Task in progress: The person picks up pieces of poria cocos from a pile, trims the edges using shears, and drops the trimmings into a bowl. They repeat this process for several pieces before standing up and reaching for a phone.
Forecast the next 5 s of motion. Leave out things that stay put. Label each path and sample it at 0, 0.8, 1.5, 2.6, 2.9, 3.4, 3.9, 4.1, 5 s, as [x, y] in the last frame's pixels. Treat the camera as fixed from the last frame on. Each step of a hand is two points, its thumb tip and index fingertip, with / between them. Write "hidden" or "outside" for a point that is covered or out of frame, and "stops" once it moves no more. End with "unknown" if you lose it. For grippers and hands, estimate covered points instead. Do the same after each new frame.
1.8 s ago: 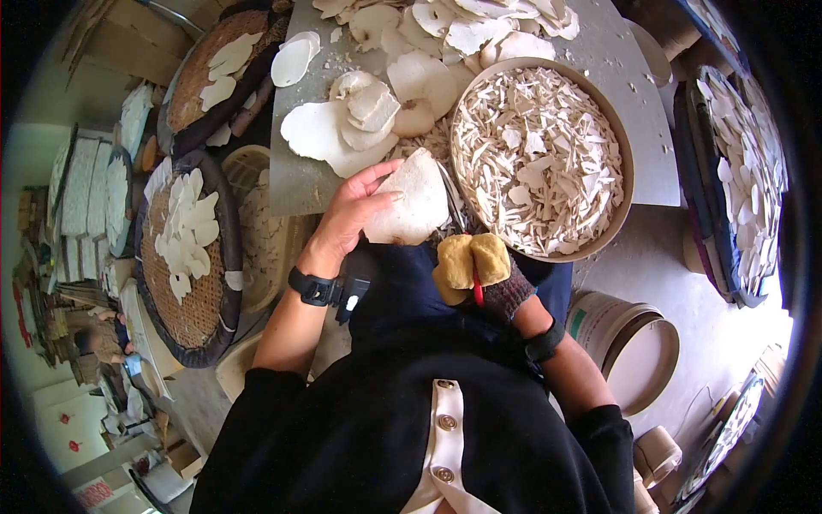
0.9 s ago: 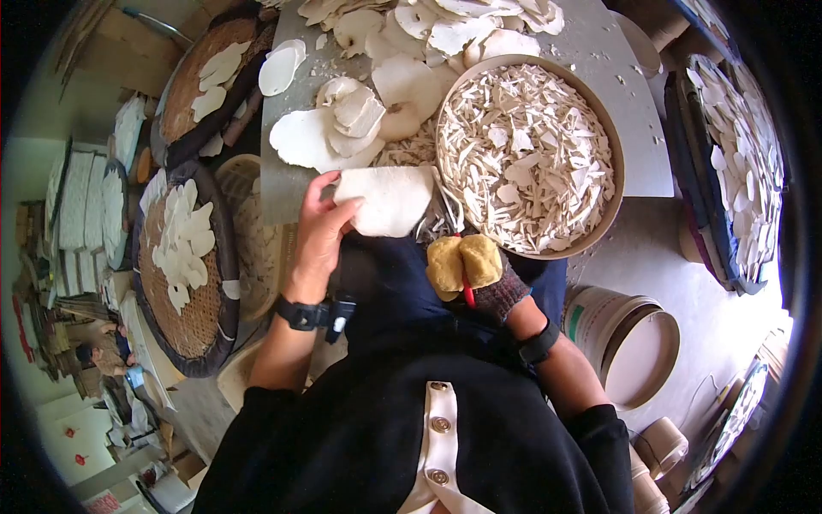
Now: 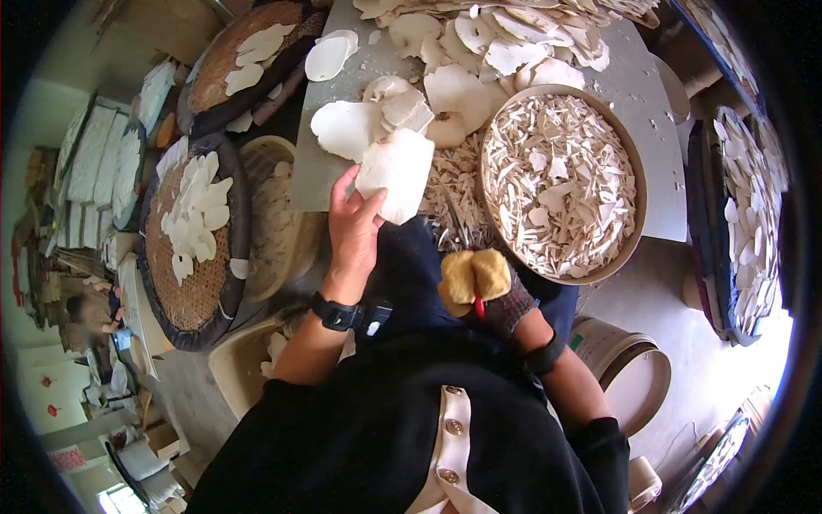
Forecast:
shears with yellow padded handles: [469, 256] [475, 246] [462, 260] [477, 252] [466, 242] [470, 247] [476, 253] [474, 275] [464, 271]
large white poria slice: [396, 175] [420, 205] [395, 192] [392, 166] [409, 196] [413, 200] [414, 204] [395, 213] hidden
left hand: [385, 194]/[361, 168] [399, 214]/[387, 181] [380, 190]/[378, 163] [375, 189]/[372, 171] [398, 197]/[390, 175] [404, 196]/[389, 160] [403, 196]/[403, 162] [418, 192]/[448, 165] [395, 103]/[400, 89]
right hand: [454, 285]/[450, 272] [481, 252]/[460, 245] [456, 284]/[446, 277] [472, 271]/[457, 254] [463, 266]/[446, 251] [454, 273]/[444, 258] [474, 265]/[458, 261] [465, 298]/[462, 289] [463, 289]/[462, 287]

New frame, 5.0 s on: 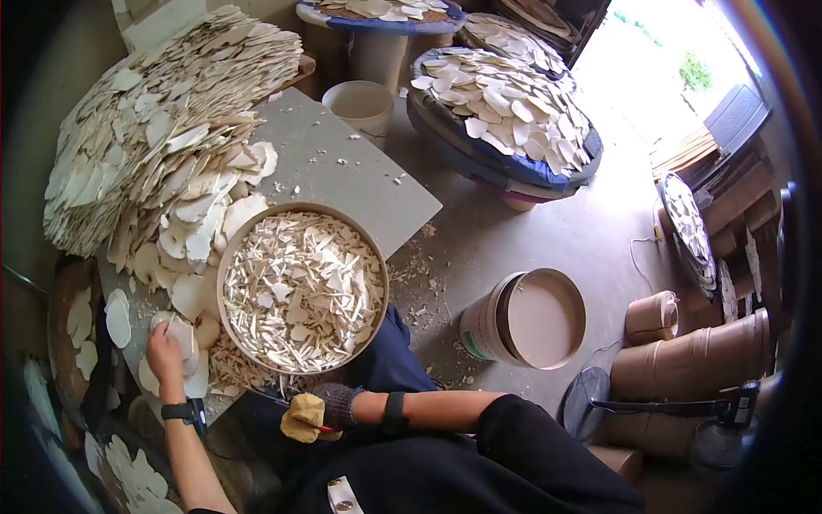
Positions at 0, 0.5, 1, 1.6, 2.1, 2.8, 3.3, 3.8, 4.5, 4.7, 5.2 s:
shears with yellow padded handles: [292, 409] [279, 393] [276, 400] [293, 396] [309, 388] [293, 395] [286, 397] [289, 410] [299, 433] [298, 430] [276, 394]
small white poria slice: [180, 337] [213, 387] [219, 390] [238, 386] [248, 371] [238, 381] [229, 388] hidden hidden hidden hidden
oval white poria slice: [179, 344] [179, 344] [179, 344] [179, 344] [179, 344] [179, 344] [179, 344] [179, 344] [176, 342] [168, 347] [223, 395]
left hand: [167, 337]/[163, 323] [208, 389]/[204, 375] [218, 391]/[204, 377] [235, 384]/[226, 367] [248, 373]/[235, 359] [234, 383]/[217, 369] [228, 389]/[214, 370] [147, 444]/[135, 433] [172, 347]/[163, 338] [156, 354]/[158, 349] [218, 407]/[202, 392]
right hand: [300, 420]/[303, 417] [285, 412]/[277, 416] [283, 416]/[275, 418] [304, 421]/[290, 414] [312, 403]/[298, 401] [300, 416]/[287, 416] [295, 417]/[283, 416] [300, 421]/[288, 423] [320, 452]/[297, 439] [315, 446]/[296, 433] [283, 402]/[272, 403]

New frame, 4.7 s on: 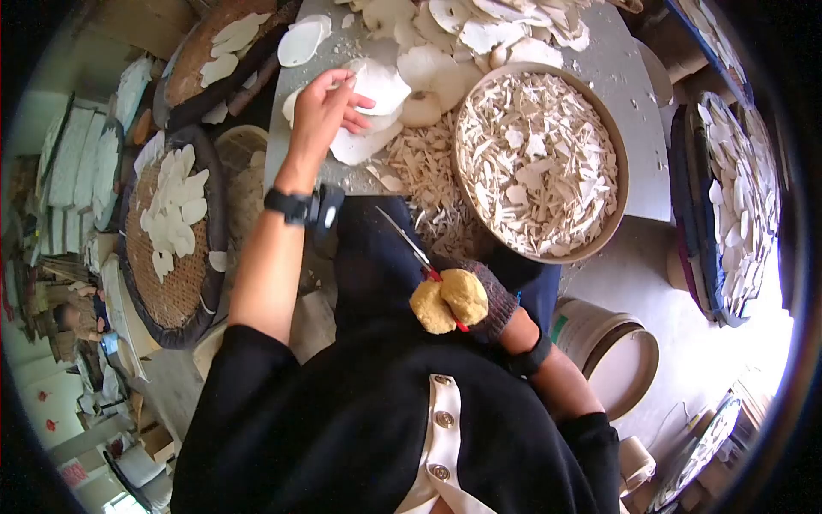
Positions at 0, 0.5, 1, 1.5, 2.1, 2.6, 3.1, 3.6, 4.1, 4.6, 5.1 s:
shears with yellow padded handles: [437, 279] [450, 228] [449, 229] [448, 234] [446, 231] [447, 228] [476, 242] [491, 251] [483, 254] [485, 259] [472, 266]
oval white poria slice: [380, 89] [402, 183] [400, 171] [398, 175] [404, 193] [397, 181] [432, 176] [454, 182] [452, 190] [390, 190] hidden
left hand: [356, 86]/[358, 84] [383, 190]/[372, 161] [390, 176]/[376, 148] [392, 180]/[389, 148] [390, 187]/[391, 161] [389, 178]/[379, 158] [429, 170]/[427, 151] [461, 178]/[453, 151] [459, 185]/[459, 160] [389, 183]/[390, 156] [329, 147]/[324, 129]
right hand: [439, 308]/[430, 280] [449, 241]/[436, 232] [434, 255]/[421, 238] [443, 254]/[423, 241] [441, 249]/[426, 242] [431, 262]/[420, 242] [459, 266]/[454, 253] [489, 258]/[473, 253] [472, 274]/[460, 258] [473, 289]/[470, 270] [470, 265]/[460, 251]

